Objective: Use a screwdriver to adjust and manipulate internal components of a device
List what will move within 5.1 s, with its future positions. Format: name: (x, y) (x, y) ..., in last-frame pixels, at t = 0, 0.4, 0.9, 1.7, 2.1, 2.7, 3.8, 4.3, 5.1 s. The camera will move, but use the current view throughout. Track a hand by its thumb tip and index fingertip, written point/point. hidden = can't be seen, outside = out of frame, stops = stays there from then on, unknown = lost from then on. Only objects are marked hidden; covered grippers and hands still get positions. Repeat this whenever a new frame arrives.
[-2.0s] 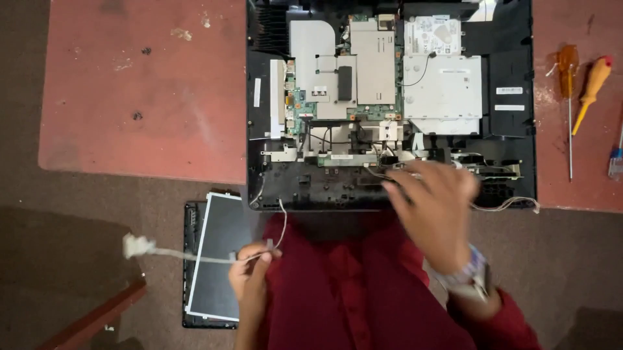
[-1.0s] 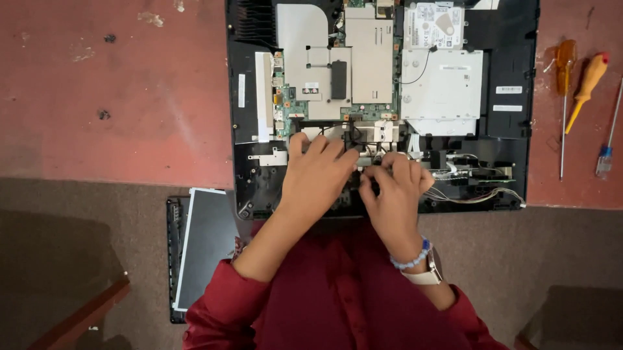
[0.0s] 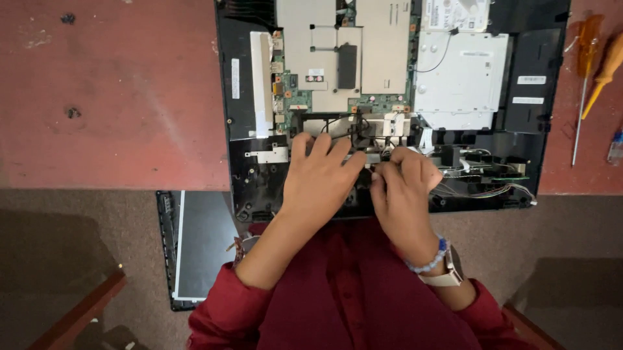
open black computer chassis: (387, 87) (387, 87) (392, 91) (372, 77) (370, 74) (378, 75) (337, 64) (352, 44) (368, 54)
narrow green circuit board: (370, 158) (370, 158) (374, 157) (368, 155) (370, 155) (304, 127) stops
thin beige wire harness: (472, 195) (473, 195) (481, 195) (459, 196) (461, 197) (543, 182) outside outside hidden
left hand: (356, 158)/(355, 158) (356, 160)/(356, 158) (363, 159)/(356, 157) (340, 153)/(349, 156) (337, 155)/(352, 152) (318, 203)/(352, 187) (307, 186)/(323, 150) (318, 173)/(324, 141) (236, 157)/(229, 146)
right hand: (379, 174)/(379, 175) (373, 176)/(375, 179) (372, 171)/(382, 171) (374, 164)/(364, 171) (375, 171)/(368, 179) outside outside outside (504, 73)/(505, 40)

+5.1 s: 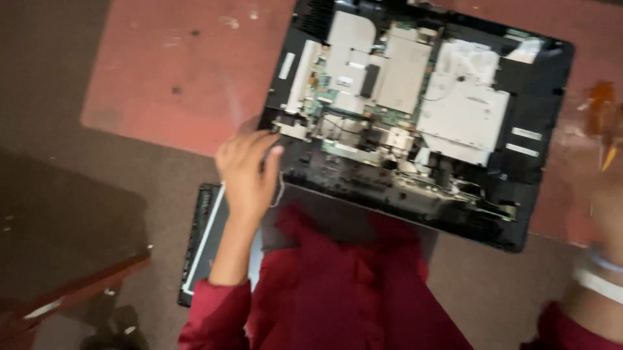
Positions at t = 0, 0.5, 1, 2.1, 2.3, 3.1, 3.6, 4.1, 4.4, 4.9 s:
amber-handled long screwdriver: (601, 122) (601, 122) (601, 122) (601, 122) (601, 122) (601, 122) (601, 122) (591, 111) (544, 109) (398, 104)
grey and black display cable: (279, 190) (299, 139) (304, 136) (325, 105) (331, 103) (298, 135) (281, 125) (252, 148) (239, 154) (239, 154)
left hand: (281, 148)/(278, 137) (315, 142)/(307, 133) (314, 141)/(309, 133) (323, 113)/(310, 111) (317, 110)/(313, 109) (329, 158)/(317, 137) (320, 159)/(332, 132) (300, 85)/(315, 90) (303, 112)/(325, 102) (388, 157)/(384, 150)
right hand: (532, 155)/(536, 128) (329, 138)/(333, 131) (336, 144)/(336, 137) (339, 101)/(343, 108) (342, 93)/(339, 93) (482, 90)/(474, 49) (595, 144)/outside (578, 121)/(595, 120) outside (378, 118)/(378, 102)

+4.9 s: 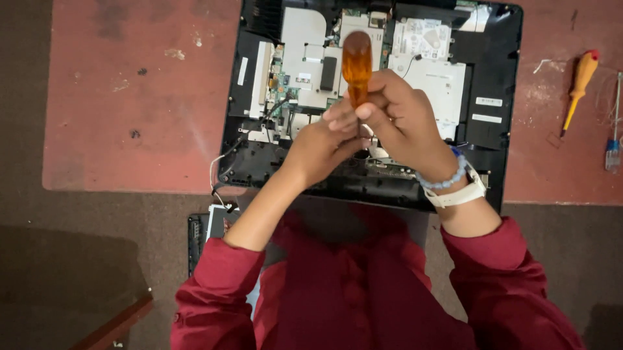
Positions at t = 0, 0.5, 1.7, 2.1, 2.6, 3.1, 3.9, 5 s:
amber-handled long screwdriver: (357, 92) (379, 88) (376, 97) (387, 88) (374, 97) (384, 90) (426, 62) (355, 109)
left hand: (365, 146)/(361, 139) (364, 139)/(353, 147) (365, 145)/(352, 142) (369, 148)/(357, 139) (369, 150)/(354, 137) (369, 142)/(356, 144) (362, 141)/(360, 128) (181, 133)/(173, 136)
right hand: (342, 109)/(341, 93) (374, 98)/(351, 97) (359, 124)/(353, 114) (362, 111)/(346, 107) (359, 122)/(350, 117) (365, 113)/(346, 98) (394, 84)/(377, 69) (327, 120)/(323, 122)

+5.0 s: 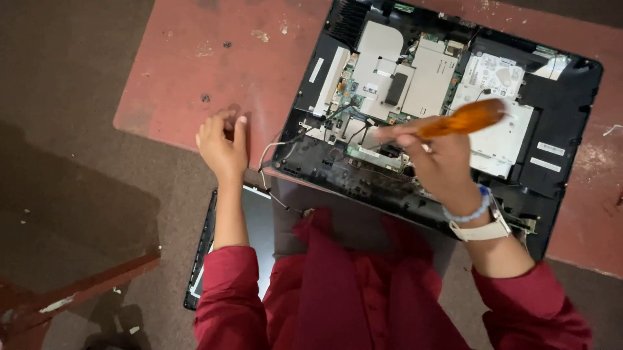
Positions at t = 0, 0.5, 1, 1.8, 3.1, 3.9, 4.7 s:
amber-handled long screwdriver: (433, 127) (384, 112) (384, 110) (383, 118) (366, 120) (361, 118) (348, 121)
left hand: (243, 118)/(235, 119) (237, 116)/(236, 124) (232, 115)/(226, 109) (314, 143)/(315, 137) (370, 132)/(374, 89) (361, 131)/(379, 116) (368, 127)/(352, 129)
right hand: (397, 133)/(389, 134) (363, 122)/(359, 121) (363, 121)/(357, 123) (366, 126)/(353, 124) (362, 138)/(339, 140) (351, 138)/(344, 138) (351, 140)/(343, 152)

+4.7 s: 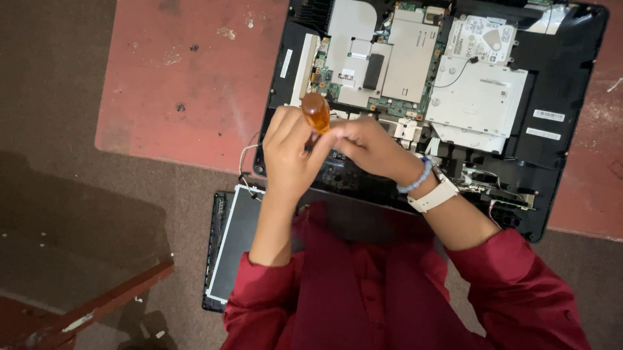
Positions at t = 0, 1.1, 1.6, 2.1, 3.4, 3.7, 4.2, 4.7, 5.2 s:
amber-handled long screwdriver: (319, 121) (326, 108) (351, 88) (335, 96) (384, 84) (391, 76) (391, 71) (447, 46) outside
narrow green circuit board: (333, 151) (333, 151) (333, 151) (333, 151) (333, 151) (333, 151) (333, 151) (398, 147) (446, 145)
left hand: (340, 127)/(323, 131) (322, 131)/(315, 123) (308, 138)/(309, 135) (308, 136)/(310, 134) (317, 148)/(315, 146) (209, 137)/(207, 137) (219, 140)/(215, 136) (355, 168)/(357, 146) (410, 149)/(406, 134)
right hand: (327, 138)/(321, 151) (325, 135)/(326, 140) (328, 126)/(319, 125) (330, 128)/(318, 130) (338, 126)/(331, 126) (343, 118)/(338, 118) (346, 112)/(340, 110) (381, 84)/(376, 80) outside

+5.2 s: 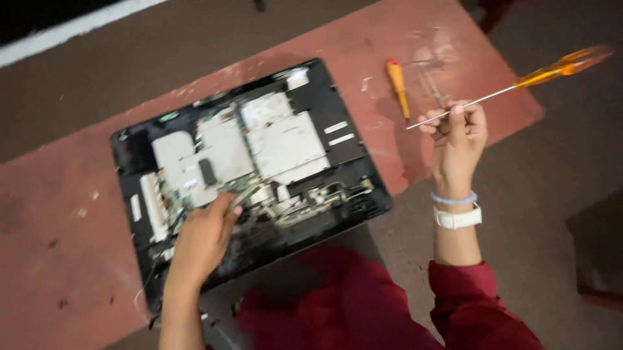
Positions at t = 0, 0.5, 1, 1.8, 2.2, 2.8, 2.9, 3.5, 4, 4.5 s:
amber-handled long screwdriver: (521, 84) (514, 95) (467, 100) (451, 123) (453, 126) (287, 80) (224, 111) (249, 105) (291, 68) (240, 101)
narrow green circuit board: (243, 195) (401, 114) (393, 139) stops
grey and black display cable: (138, 297) (138, 297) (138, 297) (138, 297) (186, 266) (149, 325) stops
left hand: (238, 211)/(234, 202) (395, 120)/(391, 110) (313, 212)/(304, 197) (223, 304)/(205, 297) (165, 282)/(164, 289) (201, 176)/(201, 164) (197, 162)/(194, 151) (194, 164)/(198, 160) (268, 166)/(258, 156) (245, 147)/(240, 150)
right hand: (459, 107)/(452, 107) (469, 101)/(465, 99) (454, 101)/(451, 107) (460, 121)/(455, 126) (455, 125)/(451, 129) (274, 124)/(267, 120) (229, 150)/(226, 146) (237, 138)/(237, 132) (264, 99)/(267, 92) (244, 138)/(240, 131)

